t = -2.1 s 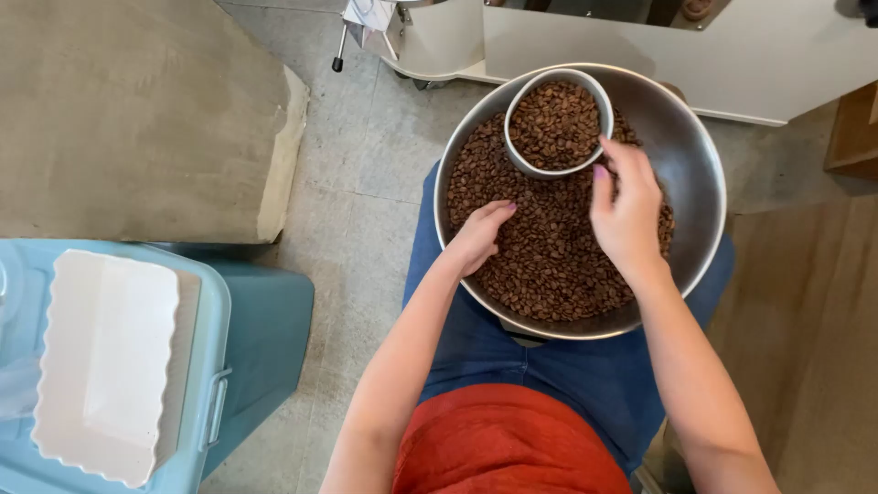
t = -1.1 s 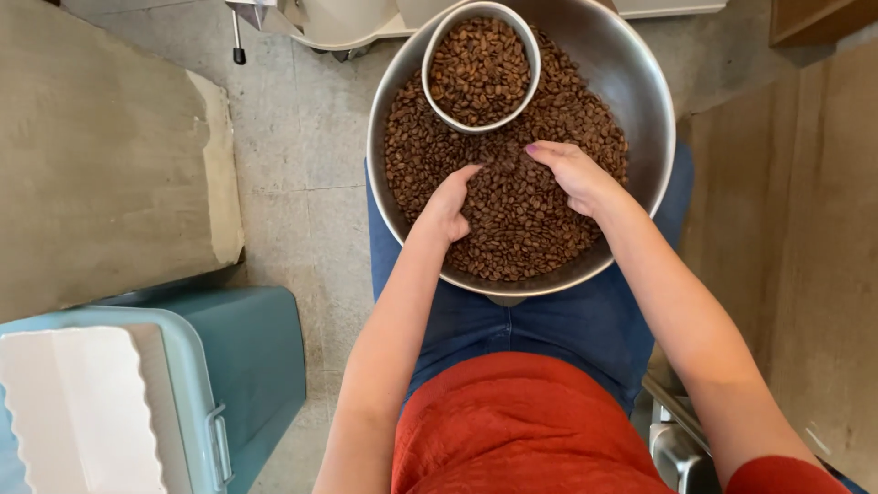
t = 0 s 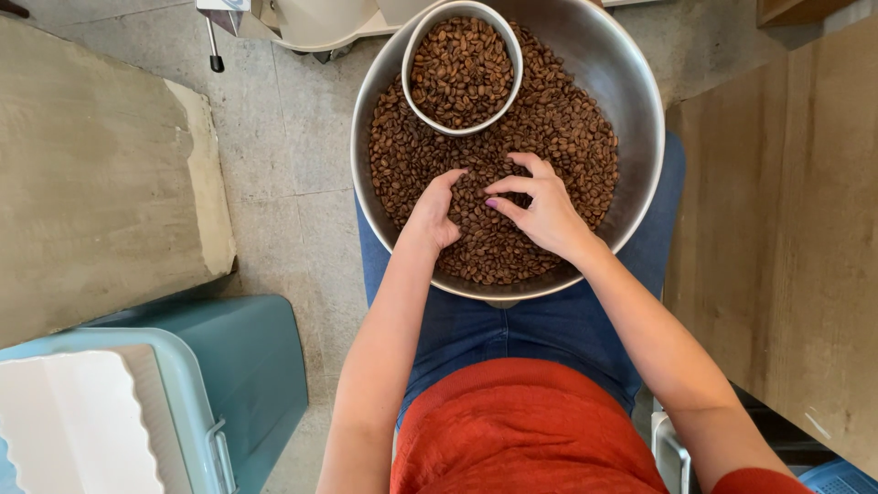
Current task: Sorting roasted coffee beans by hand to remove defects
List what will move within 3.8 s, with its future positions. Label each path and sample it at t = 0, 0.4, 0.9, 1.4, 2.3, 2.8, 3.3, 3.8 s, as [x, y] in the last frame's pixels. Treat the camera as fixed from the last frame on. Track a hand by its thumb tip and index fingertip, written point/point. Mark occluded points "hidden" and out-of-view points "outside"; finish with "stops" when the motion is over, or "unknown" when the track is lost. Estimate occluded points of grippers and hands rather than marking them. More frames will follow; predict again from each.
right hand: [493, 198]/[485, 191] [522, 172]/[515, 172] [527, 70]/[510, 41] [531, 188]/[515, 179] [536, 186]/[526, 170] [489, 207]/[481, 194] [466, 212]/[465, 211] [480, 178]/[470, 176]

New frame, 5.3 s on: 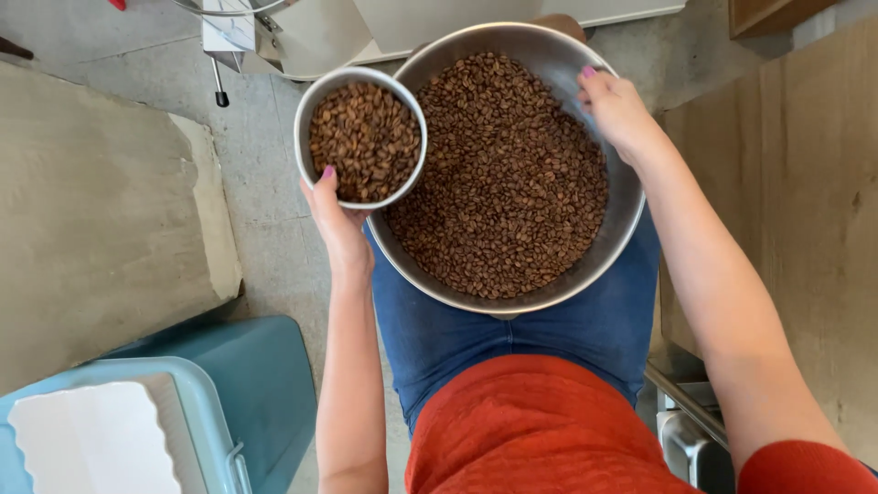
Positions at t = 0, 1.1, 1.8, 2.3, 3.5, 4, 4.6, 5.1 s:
small metal cup of coffee beans: [361, 139] [353, 157] [354, 155] [354, 151] stops
left hand: [330, 174]/[315, 148] [321, 169]/[316, 166] [322, 166]/[325, 164] [318, 169]/[336, 165] [316, 171]/[321, 162] stops
right hand: [585, 70]/[577, 81] [498, 133]/[504, 154] [561, 139]/[544, 133] [556, 175]/[549, 159] [504, 198]/[486, 195] [486, 211]/[476, 203] [480, 207]/[472, 202] [519, 190]/[509, 196]

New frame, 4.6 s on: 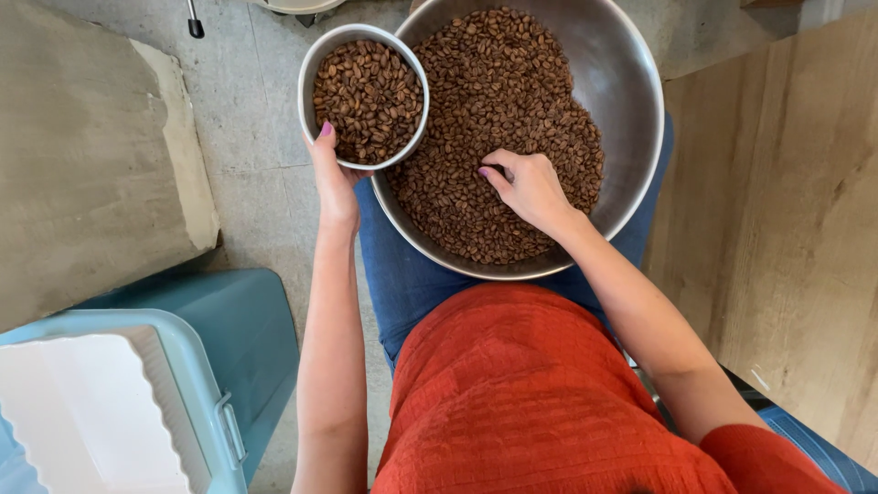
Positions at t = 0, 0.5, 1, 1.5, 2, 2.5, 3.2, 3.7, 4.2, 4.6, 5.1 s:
left hand: [326, 124]/[320, 109] [327, 125]/[321, 110] [327, 121]/[322, 106] [325, 122]/[323, 108] [326, 122]/[330, 111] [327, 119]/[338, 115] [326, 120]/[330, 112] [328, 121]/[330, 110] [325, 119]/[329, 109] [326, 122]/[327, 110] [328, 121]/[334, 113]
right hand: [489, 169]/[481, 164] [532, 154]/[521, 160] [565, 166]/[543, 169] [516, 173]/[503, 154] [515, 195]/[503, 185] [573, 161]/[564, 149] [502, 148]/[499, 141] [517, 146]/[507, 148] [539, 142]/[532, 143] [533, 165]/[525, 156] [583, 131]/[573, 125]

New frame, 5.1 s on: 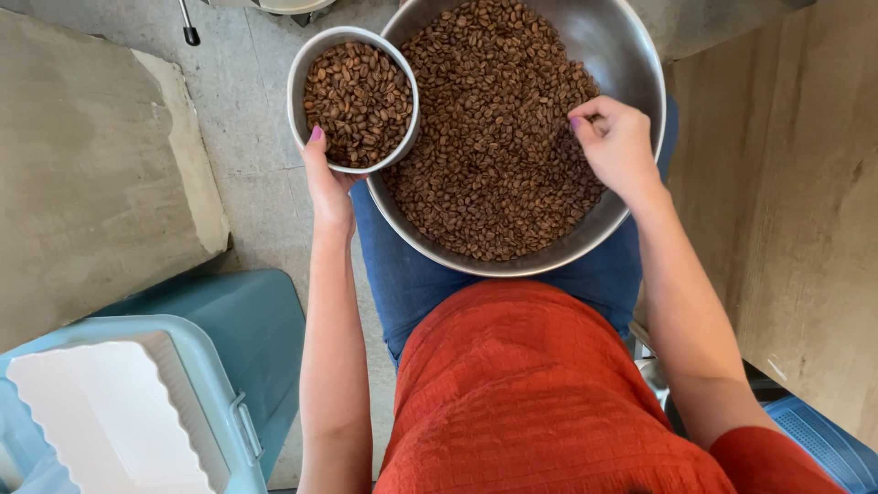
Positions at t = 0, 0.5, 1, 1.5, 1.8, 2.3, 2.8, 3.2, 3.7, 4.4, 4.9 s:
small metal cup of coffee beans: [353, 100] [429, 115] [446, 67] [462, 44] [468, 41] [466, 45] [486, 43] [492, 35] [495, 34] [506, 31] [507, 40]
left hand: [317, 127]/[325, 118] [388, 133]/[381, 101] [394, 80]/[380, 65] [411, 52]/[393, 50] [418, 46]/[408, 43] [419, 50]/[415, 38] [430, 50]/[430, 50] [434, 47]/[426, 47] [434, 45]/[425, 46] [442, 46]/[421, 36] [467, 120]/[444, 130]
right hand: [580, 122]/[570, 116] [425, 114]/[415, 118] [560, 147]/[549, 143] [535, 165]/[528, 157] [537, 159]/[531, 155] [519, 72]/[519, 39] [610, 129]/[605, 116] [601, 133]/[589, 122] [562, 144]/[560, 134] [575, 142]/[563, 128] [534, 98]/[543, 109]

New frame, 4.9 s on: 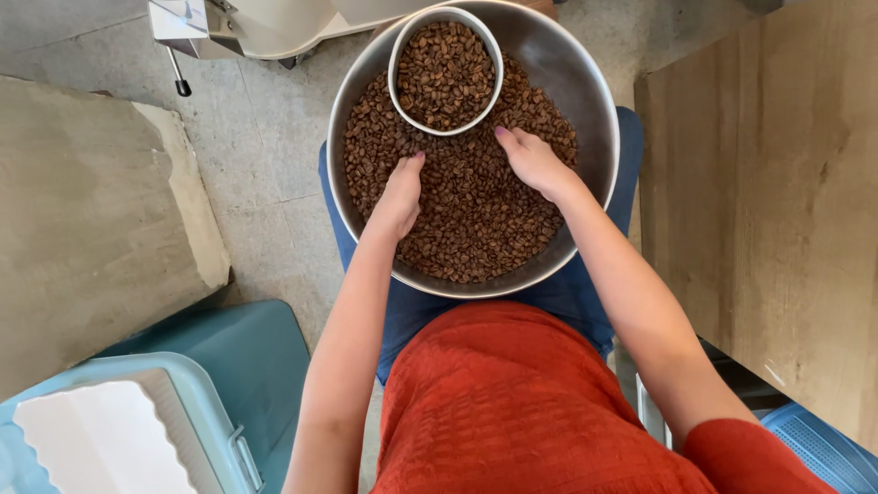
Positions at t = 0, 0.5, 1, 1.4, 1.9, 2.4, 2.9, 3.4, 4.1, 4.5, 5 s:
left hand: [430, 149]/[414, 158] [432, 127]/[432, 155] [441, 121]/[433, 152] [439, 125]/[433, 152] [442, 127]/[436, 152] [441, 133]/[441, 152] [427, 161]/[433, 152] [453, 131]/[446, 150] [434, 153]/[451, 164] [434, 153]/[456, 160] [437, 156]/[461, 158]
right hand: [494, 124]/[509, 132] [502, 144]/[494, 148] [498, 156]/[491, 138] [500, 178]/[491, 171] [483, 189]/[477, 184] [491, 135]/[482, 134] [544, 119]/[531, 116] [482, 136]/[499, 146] [498, 154]/[485, 158] [480, 167]/[464, 164] [468, 180]/[459, 166]

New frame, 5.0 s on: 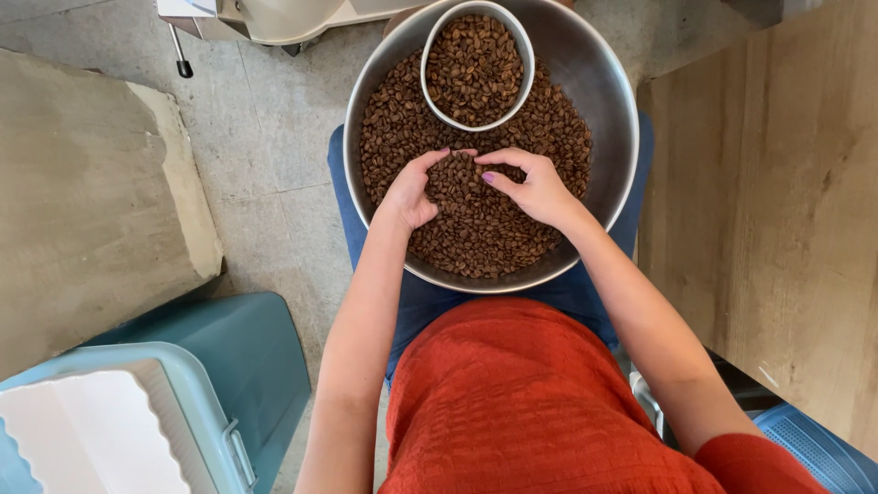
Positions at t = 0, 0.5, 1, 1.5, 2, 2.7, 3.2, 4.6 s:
left hand: [450, 147]/[474, 149] [450, 148]/[474, 151] [450, 148]/[476, 151] [446, 148]/[473, 151] [446, 151]/[473, 152] [449, 148]/[473, 151] [440, 154]/[457, 151] [472, 148]/[450, 164]
right hand: [484, 171]/[475, 157] [480, 177]/[471, 164] [491, 179]/[482, 175] [507, 119]/[496, 118] [512, 171]/[493, 169] [495, 200]/[488, 194] [505, 181]/[501, 179] [521, 136]/[524, 133]

